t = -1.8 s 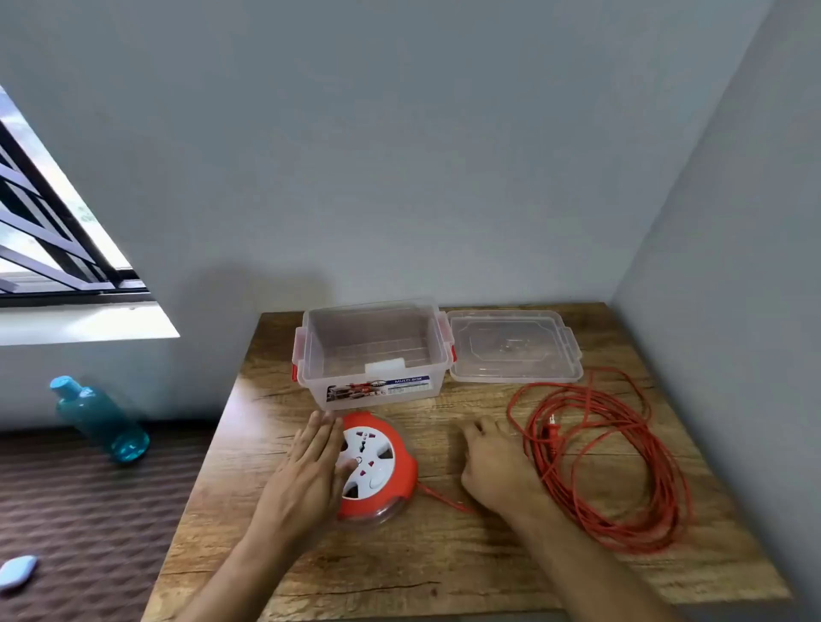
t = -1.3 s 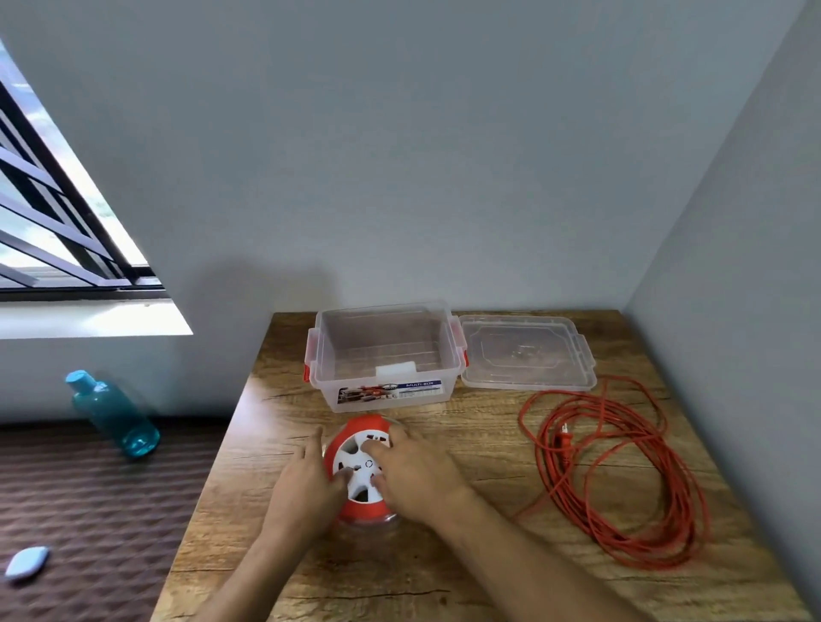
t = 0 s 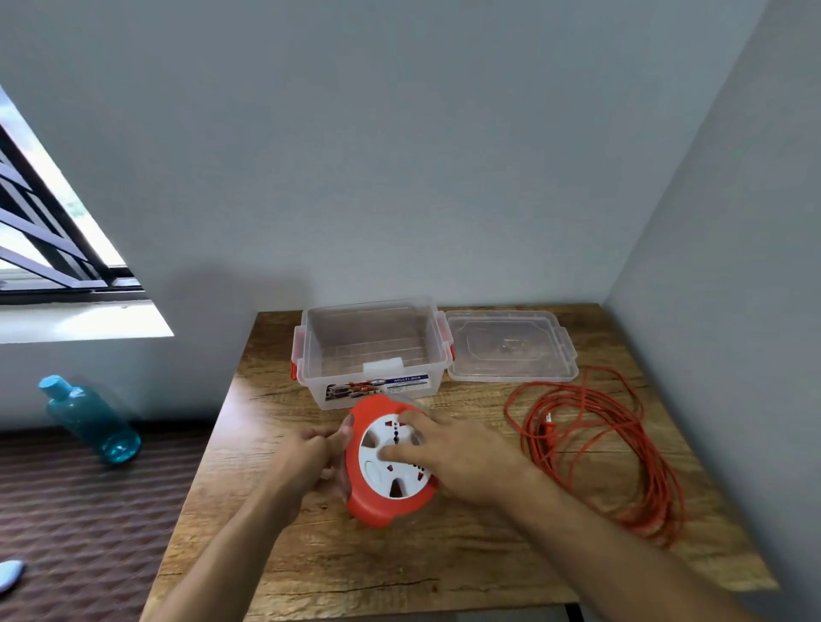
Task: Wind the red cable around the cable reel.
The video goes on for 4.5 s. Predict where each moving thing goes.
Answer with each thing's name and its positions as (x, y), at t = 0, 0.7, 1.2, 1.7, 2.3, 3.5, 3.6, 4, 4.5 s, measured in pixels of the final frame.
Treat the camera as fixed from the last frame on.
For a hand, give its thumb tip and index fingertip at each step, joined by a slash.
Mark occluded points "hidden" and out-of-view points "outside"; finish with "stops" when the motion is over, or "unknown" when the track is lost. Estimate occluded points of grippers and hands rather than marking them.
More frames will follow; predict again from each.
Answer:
red and white cable reel: (390, 459) (385, 443) (392, 437) (394, 437) (407, 425) (415, 407) (424, 406) (409, 414) (403, 449)
red cable with plug: (599, 455) (597, 452) (595, 448) (589, 437) (593, 451) (595, 448) (597, 451) (600, 453) (601, 438)
left hand: (350, 428)/(361, 445) (354, 406)/(360, 415) (348, 411)/(360, 416) (370, 383)/(371, 405) (368, 412)/(378, 402) (374, 399)/(384, 385) (381, 407)/(392, 386) (383, 389)/(388, 403) (395, 387)/(388, 414)
right hand: (418, 472)/(378, 444) (387, 465)/(367, 412) (430, 452)/(398, 422) (426, 467)/(376, 452) (406, 412)/(425, 410) (395, 413)/(426, 378) (407, 396)/(441, 387) (425, 414)/(426, 376) (453, 461)/(401, 473)

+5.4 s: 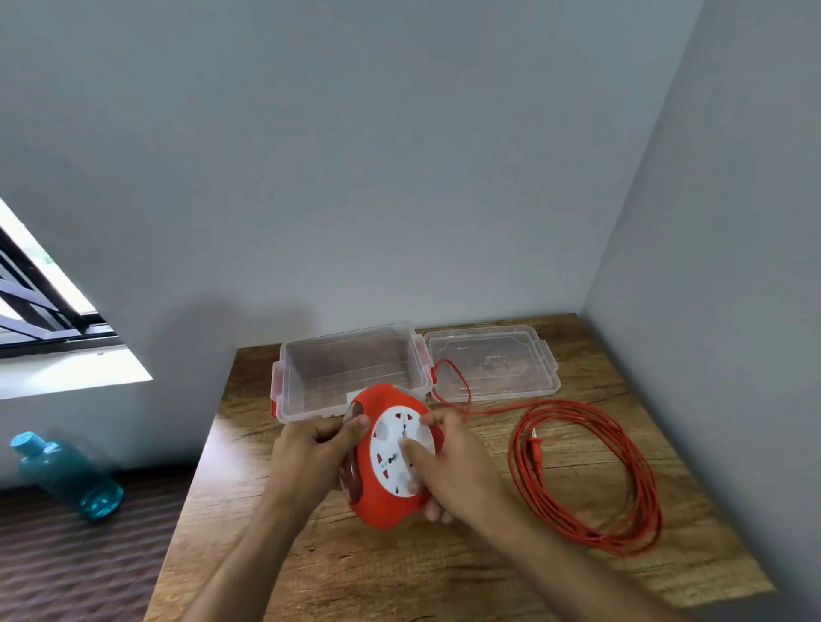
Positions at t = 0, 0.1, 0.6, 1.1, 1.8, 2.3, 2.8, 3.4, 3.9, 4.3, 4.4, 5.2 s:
red and white cable reel: (394, 454) (385, 464) (382, 472) (400, 433) (380, 466) (400, 431) (395, 451) (393, 448) (400, 436) (391, 470) (392, 459) (417, 442)
red cable with plug: (584, 471) (586, 466) (586, 441) (580, 473) (581, 444) (584, 467) (587, 468) (593, 453) (590, 472) (596, 448) (596, 447) (588, 470)
left hand: (369, 417)/(367, 441) (362, 415)/(359, 446) (378, 407)/(366, 437) (379, 424)/(383, 423) (377, 401)/(368, 426) (362, 413)/(372, 420) (356, 420)/(367, 439) (365, 406)/(372, 427) (356, 429)/(371, 434) (368, 406)/(363, 442) (366, 399)/(365, 432) (405, 461)/(406, 450)
right hand: (405, 432)/(421, 412) (415, 463)/(399, 424) (415, 506)/(371, 486) (390, 419)/(417, 403) (425, 486)/(373, 472) (387, 448)/(404, 391) (437, 457)/(423, 420) (414, 477)/(375, 442) (414, 430)/(414, 437) (437, 479)/(385, 471) (432, 473)/(384, 449) (408, 433)/(435, 417)

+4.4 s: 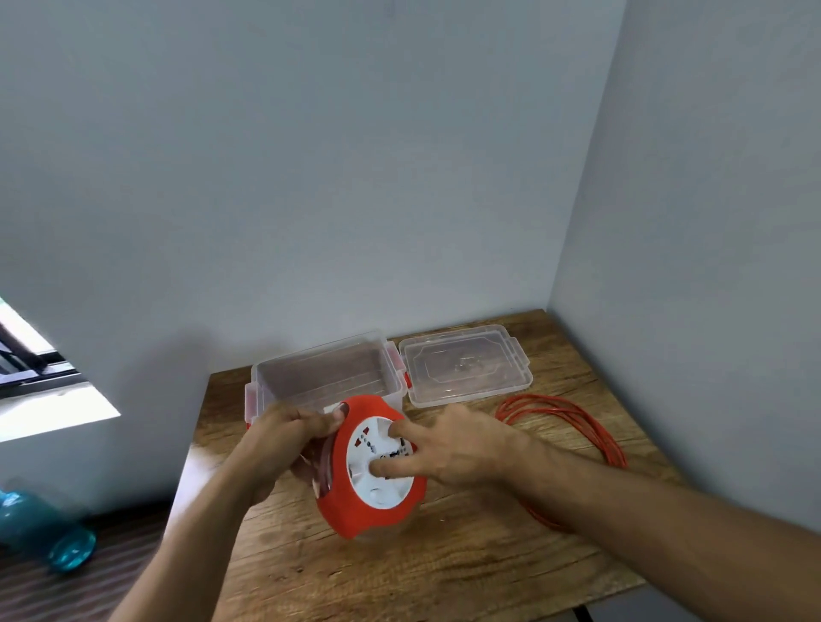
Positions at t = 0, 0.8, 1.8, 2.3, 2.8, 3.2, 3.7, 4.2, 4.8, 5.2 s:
red and white cable reel: (372, 466) (396, 447) (388, 456) (403, 461) (395, 490) (393, 465) (400, 443) (394, 478) (413, 438) (399, 449)
red cable with plug: (564, 432) (560, 455) (566, 452) (561, 460) (570, 439) (569, 455) (566, 457) (570, 434) (552, 451) (556, 448)
left hand: (342, 409)/(344, 442) (385, 467)/(386, 455) (373, 418)/(377, 430) (377, 446)/(388, 447) (371, 436)/(375, 462) (371, 423)/(382, 434) (368, 423)/(378, 423) (372, 425)/(385, 436) (387, 444)/(398, 443) (363, 428)/(376, 427)
right hand: (413, 476)/(364, 457) (387, 438)/(413, 420) (407, 489)/(376, 447) (428, 452)/(429, 449) (443, 500)/(391, 504) (421, 501)/(384, 471) (412, 429)/(425, 425) (438, 486)/(386, 493) (408, 420)/(419, 429) (432, 459)/(414, 430)

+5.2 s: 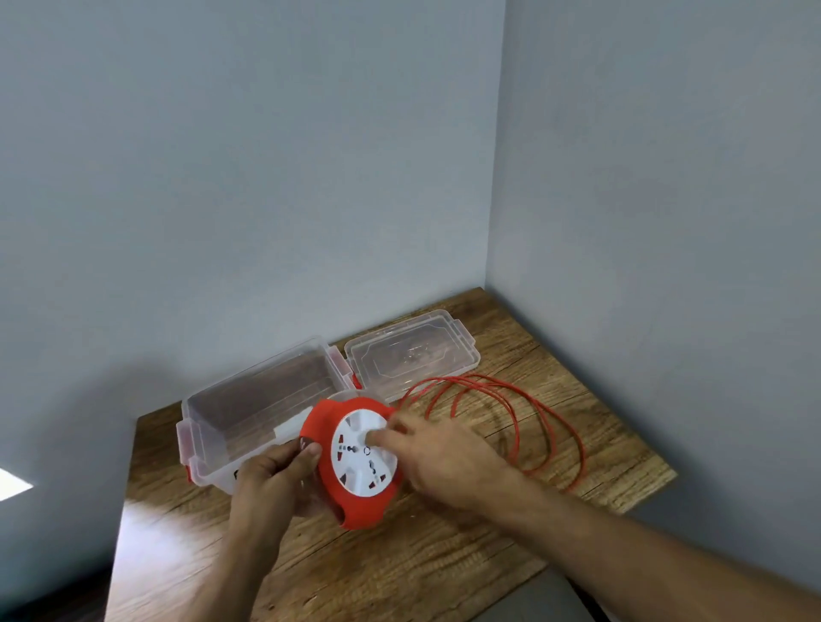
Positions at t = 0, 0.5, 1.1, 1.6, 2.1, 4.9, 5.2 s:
red and white cable reel: (354, 458) (371, 469) (363, 448) (376, 482) (377, 452) (367, 462) (381, 452)
red cable with plug: (507, 423) (507, 415) (508, 428) (513, 409) (509, 427) (515, 428) (521, 433)
left hand: (313, 445)/(325, 441) (333, 442)/(349, 445) (319, 440)/(333, 441) (339, 441)/(355, 454) (340, 457)/(357, 454) (321, 454)/(345, 454) (350, 493)/(362, 464)
right hand: (389, 461)/(366, 435) (398, 490)/(352, 463) (368, 444)/(373, 452) (412, 499)/(360, 493) (360, 445)/(391, 425) (360, 491)/(356, 428) (379, 438)/(382, 453)

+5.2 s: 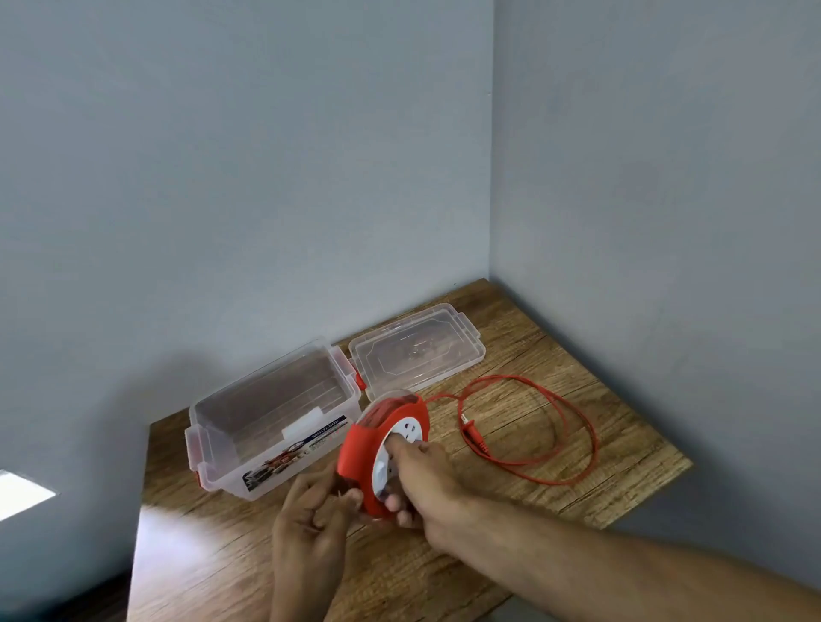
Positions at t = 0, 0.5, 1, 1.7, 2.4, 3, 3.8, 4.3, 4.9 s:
red and white cable reel: (385, 453) (367, 487) (374, 459) (363, 389) (367, 374) (377, 394) (372, 450) (360, 443) (379, 374)
red cable with plug: (526, 428) (528, 411) (527, 415) (514, 389) (516, 388) (533, 396) (518, 462) (553, 385) (477, 336)
left hand: (355, 494)/(364, 467) (319, 458)/(339, 463) (330, 447)/(352, 449) (336, 360)/(339, 370) (342, 358)/(347, 360) (347, 376)/(347, 373) (340, 389)/(353, 420) (332, 392)/(344, 410) (358, 415)/(350, 381)
right hand: (383, 438)/(387, 453) (408, 482)/(372, 483) (382, 480)/(359, 431) (381, 392)/(384, 361) (376, 391)/(357, 344) (379, 391)/(395, 363) (428, 437)/(376, 464) (389, 457)/(338, 435) (380, 363)/(372, 382)

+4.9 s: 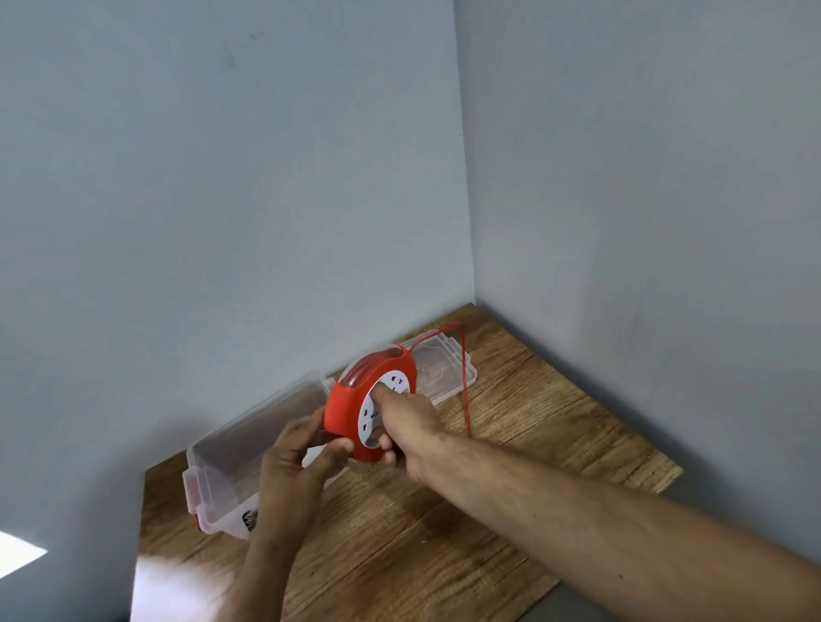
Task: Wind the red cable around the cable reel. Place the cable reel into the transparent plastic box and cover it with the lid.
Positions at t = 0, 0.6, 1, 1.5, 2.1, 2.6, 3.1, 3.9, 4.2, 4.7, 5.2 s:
red and white cable reel: (372, 403) (362, 453) (373, 447) (367, 433) (362, 457) (366, 439) (370, 433) (275, 411) (264, 430) (303, 452) (320, 456)
red cable with plug: (463, 359) (473, 360) (473, 361) (435, 397) (413, 395) (433, 400) (405, 369) (305, 326) (287, 359) (336, 384) (354, 396)
transparent plastic box: (253, 455) (253, 455) (253, 455) (253, 455) (253, 455) (253, 455) (253, 455) (253, 455) (253, 455) (209, 411) (241, 437)
left hand: (354, 444)/(345, 412) (332, 419)/(339, 424) (344, 430)/(355, 429) (336, 432)/(337, 423) (331, 430)/(342, 432) (339, 434)/(341, 418) (345, 448)/(348, 435) (232, 424)/(227, 411) (225, 443)/(212, 433) (282, 469)/(259, 444) (304, 466)/(262, 438)
right hand: (373, 392)/(366, 411) (405, 448)/(357, 466) (381, 468)/(354, 428) (379, 432)/(392, 395) (374, 471)/(341, 422) (358, 453)/(364, 398) (366, 413)/(378, 430) (309, 397)/(313, 382) (287, 420)/(283, 408) (307, 404)/(323, 420) (347, 417)/(354, 427)

